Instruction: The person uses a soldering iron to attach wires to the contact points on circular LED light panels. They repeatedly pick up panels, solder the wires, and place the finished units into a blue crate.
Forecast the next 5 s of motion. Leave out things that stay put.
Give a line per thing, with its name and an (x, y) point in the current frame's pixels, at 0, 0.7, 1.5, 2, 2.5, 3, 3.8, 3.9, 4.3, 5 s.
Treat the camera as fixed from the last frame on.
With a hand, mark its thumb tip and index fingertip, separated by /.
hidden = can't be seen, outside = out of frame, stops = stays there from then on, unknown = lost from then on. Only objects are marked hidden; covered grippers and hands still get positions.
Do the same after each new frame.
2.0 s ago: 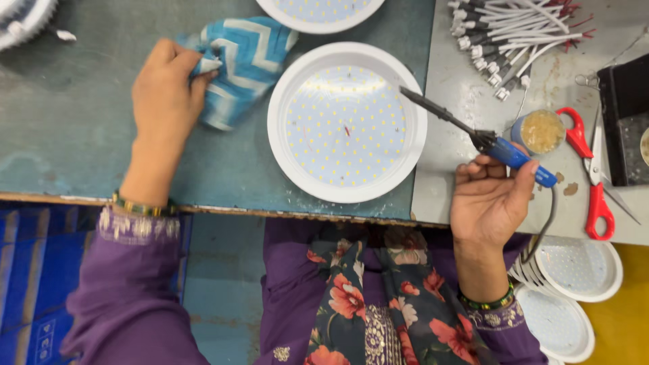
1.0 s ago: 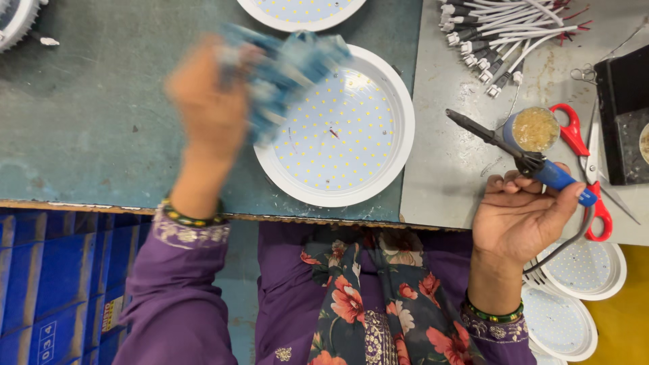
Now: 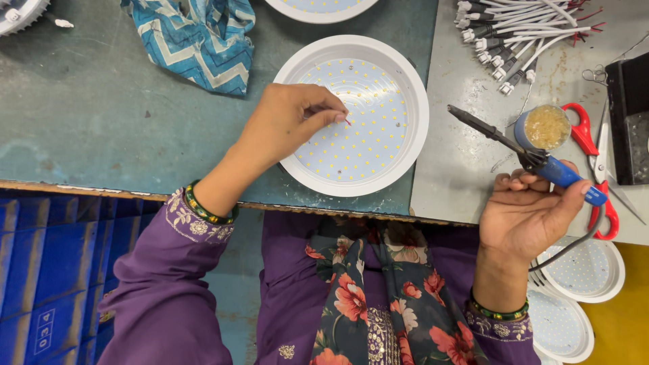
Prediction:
blue soldering iron: (534, 159) (489, 117) (507, 117) (522, 102) (527, 116) (586, 221) (486, 207) (479, 202) (464, 197) (459, 196)
round white LED panel: (348, 116) (356, 118) (363, 136) (378, 142) (398, 150) (400, 156) (392, 161) stops
left hand: (340, 117)/(341, 111) (344, 119)/(344, 111) (354, 131)/(353, 121) (377, 145)/(372, 139) (394, 153)/(399, 145) (386, 163)/(390, 154) (376, 167)/(384, 158) (375, 168)/(382, 158) (376, 169)/(378, 159) (376, 169)/(377, 162)
right hand: (586, 195)/(556, 182) (538, 154)/(506, 138) (521, 134)/(494, 135) (574, 138)/(550, 127) (589, 144)/(549, 129) outside/(618, 226) (566, 243)/(556, 221) (553, 233)/(546, 215) (523, 220)/(522, 213) (520, 219)/(518, 206)

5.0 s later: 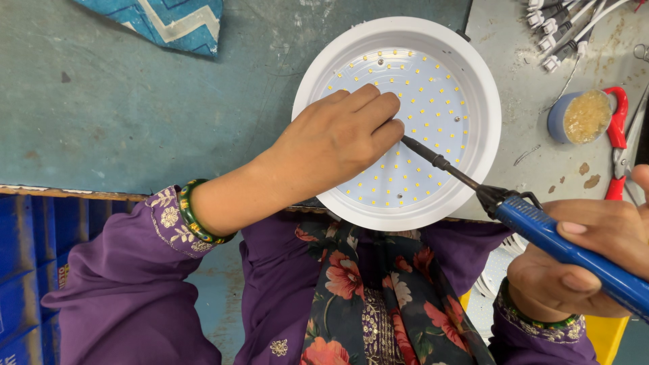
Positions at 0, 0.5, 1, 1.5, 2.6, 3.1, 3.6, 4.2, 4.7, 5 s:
blue soldering iron: (494, 201) (494, 200) (489, 203) (505, 206) (590, 204) (602, 209) (590, 202) (587, 203) (572, 198) (517, 176)
round white LED panel: (396, 124) (396, 124) (396, 124) (396, 124) (354, 79) (344, 78) (339, 82) (333, 88) (337, 101) (337, 101)
left hand: (380, 140)/(383, 132) (381, 136)/(379, 133) (382, 136)/(376, 136) (379, 135)/(378, 131) (255, 87)/(284, 91) (327, 110)/(350, 92) (332, 103)/(322, 94) (327, 93)/(330, 88) (330, 110)/(325, 105) (329, 113)/(328, 109)
right hand: (588, 264)/(567, 224) (585, 264)/(567, 226) (566, 255)/(565, 226) (597, 272)/(590, 234) outside/(634, 234) outside/(630, 231) (648, 280)/(616, 231) (621, 266)/(637, 257) (618, 240)/(634, 239) (627, 250)/(612, 225)

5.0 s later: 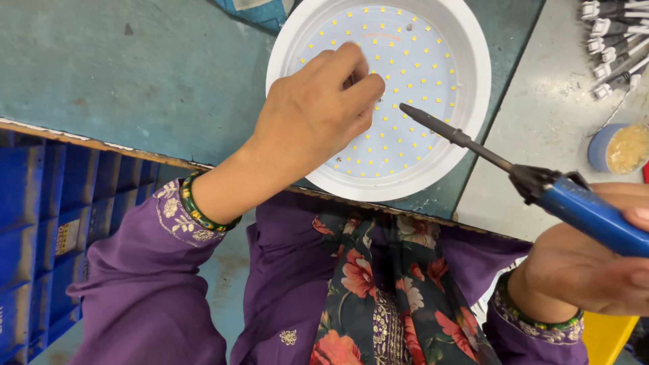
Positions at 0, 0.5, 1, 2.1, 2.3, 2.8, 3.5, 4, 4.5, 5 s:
blue soldering iron: (535, 186) (572, 113) (591, 108) (542, 189) (527, 190) (515, 196) (507, 195) (504, 193) (499, 197) (629, 206)
round white LED panel: (378, 91) (378, 91) (384, 100) (404, 112) stops
left hand: (366, 100)/(368, 94) (361, 99)/(355, 94) (364, 106)/(367, 105) (388, 127)/(393, 118) (384, 129)/(396, 117) (384, 124)/(396, 113) (385, 125)/(390, 116) (386, 125)/(388, 118) (385, 131)/(390, 120) (381, 128)/(390, 116)
right hand: (640, 264)/(627, 240) outside/(616, 129) (610, 140)/(569, 132) outside/(622, 219) (633, 259)/(611, 222) (613, 271)/(606, 223) (596, 268)/(591, 220) (587, 264)/(580, 219) (582, 259)/(583, 229) outside

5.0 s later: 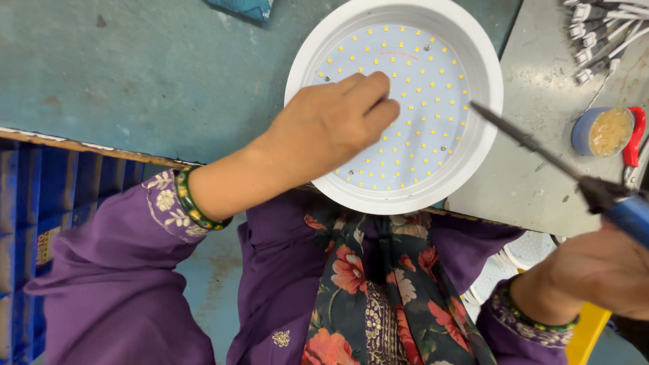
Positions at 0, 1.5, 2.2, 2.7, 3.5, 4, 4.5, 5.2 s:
blue soldering iron: (604, 197) (559, 162) (630, 135) (538, 101) (594, 172) (571, 170) (566, 172) (543, 205)
round white LED panel: hidden outside (395, 69) (391, 113) (427, 136) (417, 134) (415, 137) (405, 133)
right hand: (647, 272)/(624, 231) (643, 220)/(605, 178) outside (615, 140)/(578, 111) (624, 204)/(596, 214) (608, 195)/(579, 199) (626, 216)/(589, 196) outside/(618, 226)

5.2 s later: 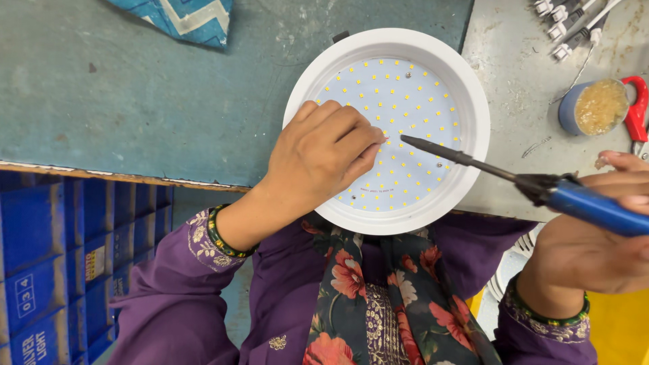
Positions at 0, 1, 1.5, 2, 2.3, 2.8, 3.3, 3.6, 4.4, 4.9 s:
blue soldering iron: (540, 190) (497, 187) (491, 188) (489, 195) (487, 194) (479, 200) (551, 199) (594, 217) (641, 182) (636, 83)
round white LED panel: (386, 132) (386, 132) (386, 132) (386, 132) (386, 132) (386, 132) (386, 132) (376, 160) (396, 98) (432, 98)
left hand: (374, 147)/(376, 138) (375, 147)/(374, 139) (374, 148)/(374, 139) (374, 147)/(374, 139) (374, 146)/(373, 138) (374, 148)/(372, 138) (369, 144)/(365, 136) (374, 131)/(369, 98) (267, 143)/(249, 112) (452, 104)/(441, 88)
right hand: outside/(626, 206) (610, 248)/(589, 202) (602, 258)/(581, 206) (581, 251)/(563, 205) (581, 252)/(562, 208) (563, 259)/(563, 214) outside/(636, 232) outside/(648, 233) outside outside

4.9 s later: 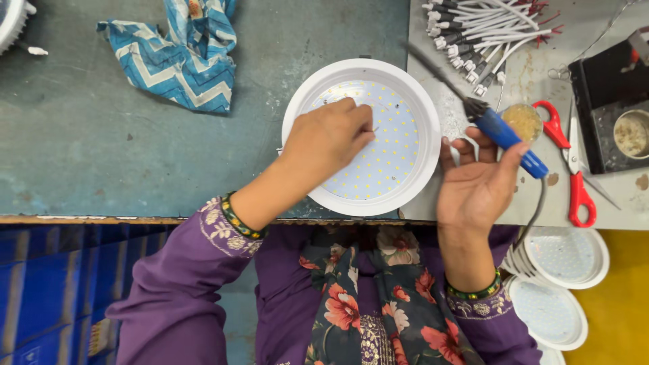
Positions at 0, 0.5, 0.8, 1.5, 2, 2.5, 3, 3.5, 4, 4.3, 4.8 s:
blue soldering iron: (477, 111) (466, 118) (476, 121) (483, 136) (534, 206) (464, 200) (436, 190) (434, 191) (429, 189) stops
round white LED panel: (361, 137) (364, 134) (361, 135) (357, 144) (357, 150) stops
left hand: (371, 138)/(362, 129) (363, 137)/(369, 130) (366, 140)/(370, 128) (347, 153)/(350, 144) (348, 156)/(342, 147) (347, 154)/(338, 146) stops
right hand: (533, 141)/(496, 116) (527, 150)/(500, 124) (531, 156)/(492, 137) (550, 169)/(512, 153) (607, 255)/(543, 209) (549, 238)/(540, 210) (496, 219)/(501, 200) (492, 221)/(497, 202) (488, 224)/(496, 200) (484, 219)/(490, 196) (481, 215)/(487, 194)

